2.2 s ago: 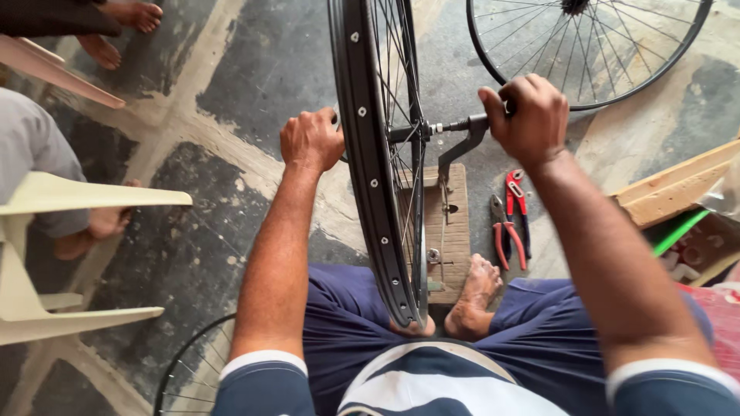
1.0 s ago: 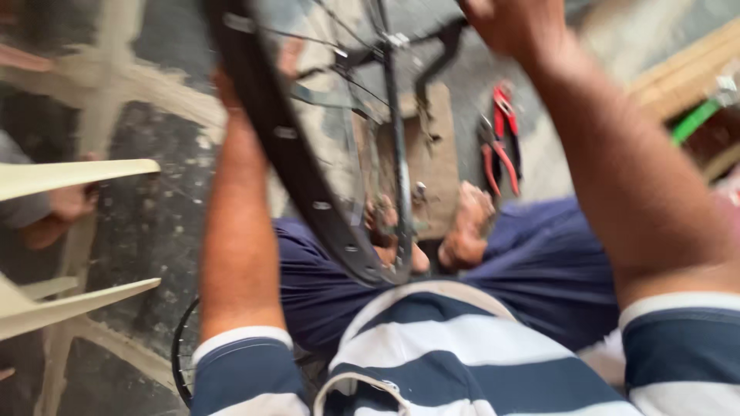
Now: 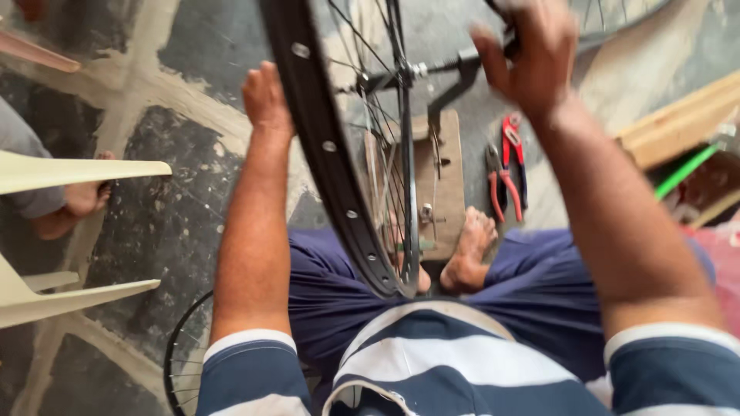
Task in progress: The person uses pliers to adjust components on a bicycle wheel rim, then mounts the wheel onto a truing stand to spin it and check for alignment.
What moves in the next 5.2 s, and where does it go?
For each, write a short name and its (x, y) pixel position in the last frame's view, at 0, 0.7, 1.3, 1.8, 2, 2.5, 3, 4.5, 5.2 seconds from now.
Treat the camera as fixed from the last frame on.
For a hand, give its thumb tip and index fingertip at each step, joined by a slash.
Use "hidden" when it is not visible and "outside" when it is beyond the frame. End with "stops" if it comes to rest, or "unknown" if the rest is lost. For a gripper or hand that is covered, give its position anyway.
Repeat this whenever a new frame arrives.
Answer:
black spoked bicycle wheel: (372, 83) (352, 78) (355, 72) (351, 76) (350, 76) (351, 76) (348, 74) (310, 75) (358, 52)
left hand: (293, 55)/(294, 71) (322, 73)/(308, 90) (333, 79)/(322, 63) (327, 72)/(319, 59) (318, 71)/(316, 56) (326, 72)/(316, 62) (323, 84)/(318, 75) (347, 237)/(332, 135) (409, 239)/(397, 238)

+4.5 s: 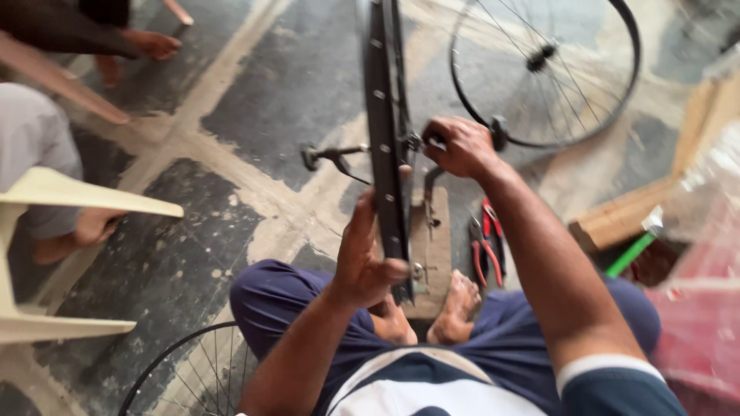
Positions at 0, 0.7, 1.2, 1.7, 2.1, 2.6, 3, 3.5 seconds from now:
black spoked bicycle wheel: (388, 144) (392, 143) (388, 141) (387, 173) (392, 192) stops
left hand: (393, 264)/(386, 189) (413, 300)/(402, 298) (407, 296)/(397, 298) (375, 251)/(374, 246) (385, 254)/(380, 250) (381, 244)/(375, 246) stops

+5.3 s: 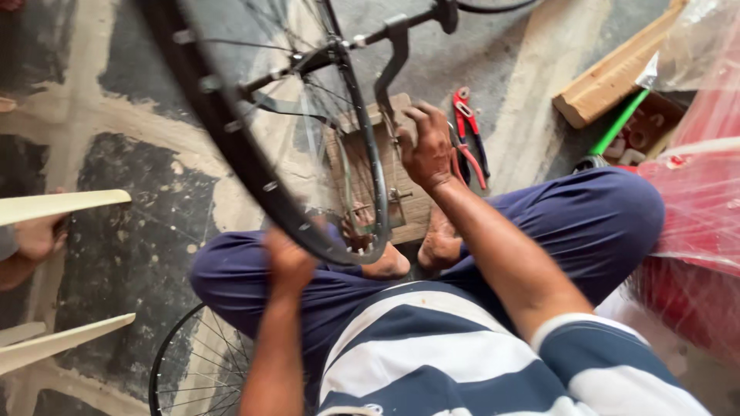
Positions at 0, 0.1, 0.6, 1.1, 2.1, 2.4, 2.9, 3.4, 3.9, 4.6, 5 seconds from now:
red and blue water pump pliers: (468, 127) (468, 127) (465, 122) (491, 79) (169, 229) (229, 189) (300, 142) (305, 141) (301, 125) hidden hidden
red-handled combination pliers: (462, 154) (462, 154) (462, 154) (462, 154) (462, 154) (433, 162) (438, 171) (441, 165) (441, 159) (411, 155) (351, 119)
left hand: (309, 232)/(299, 207) (255, 232)/(235, 221) (261, 239)/(226, 230) (250, 241)/(226, 235) (265, 263)/(245, 261) (307, 233)/(292, 208) (325, 212)/(318, 187) (322, 203)/(324, 194) (327, 190)/(327, 174) (312, 170)/(325, 170) (310, 175)/(324, 158)
right hand: (407, 127)/(412, 109) (443, 139)/(452, 126) (451, 141)/(476, 118) (474, 86)/(500, 74) unknown

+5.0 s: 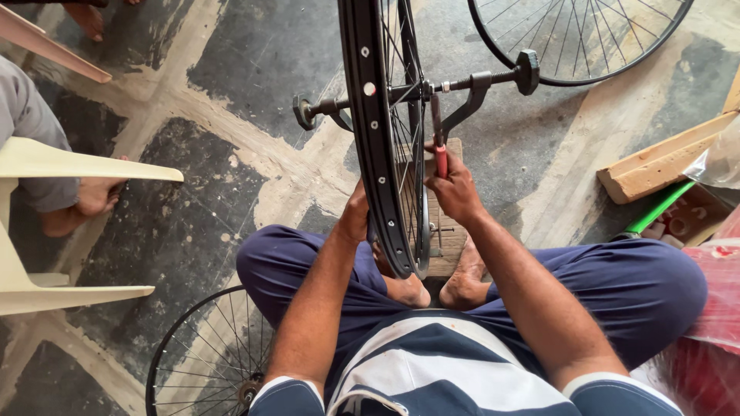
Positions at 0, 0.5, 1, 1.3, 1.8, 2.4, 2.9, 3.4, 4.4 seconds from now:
black spoked bicycle wheel: (391, 95) (386, 95) (379, 95) (383, 98) (383, 100) (387, 103) (387, 103) (380, 88) (374, 92)
red and blue water pump pliers: hidden (370, 176) (366, 167) (370, 166) (371, 164) (344, 178) (474, 303) (573, 202) (527, 201)
red-handled combination pliers: (439, 141) (434, 123) (433, 132) (435, 127) (439, 136) (458, 198) (533, 246) (630, 157) (495, 186)
left hand: (380, 185)/(393, 175) (378, 193)/(389, 154) (375, 195)/(381, 143) (377, 196)/(381, 144) (379, 197)/(381, 144) (354, 214)/(360, 199) (439, 355)/(434, 330) (417, 239)/(386, 197) (406, 270)/(399, 267)
right hand: (428, 180)/(428, 147) (427, 165)/(430, 143) (425, 165)/(426, 164) (428, 168)/(428, 161) (430, 166)/(426, 159) (443, 222)/(438, 205) (474, 381)/(464, 285) (563, 196)/(572, 168) (492, 200)/(499, 185)

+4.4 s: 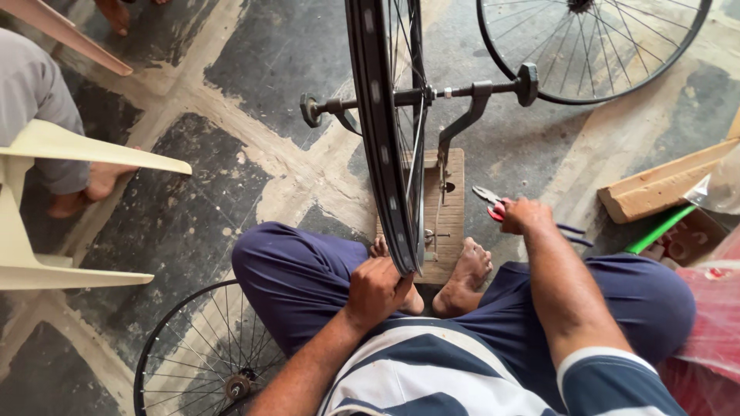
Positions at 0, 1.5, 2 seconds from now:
black spoked bicycle wheel: (395, 99) (449, 71) (444, 61)
metal truing stand with wooden base: (425, 187) (391, 154) (376, 150)
red-handled combination pliers: (502, 205) (531, 216) (531, 216)
left hand: (413, 273)/(406, 270) (304, 106)/(280, 76) (335, 132)/(317, 135)
right hand: (498, 218)/(505, 204) (430, 183)/(459, 136) (443, 173)/(482, 125)

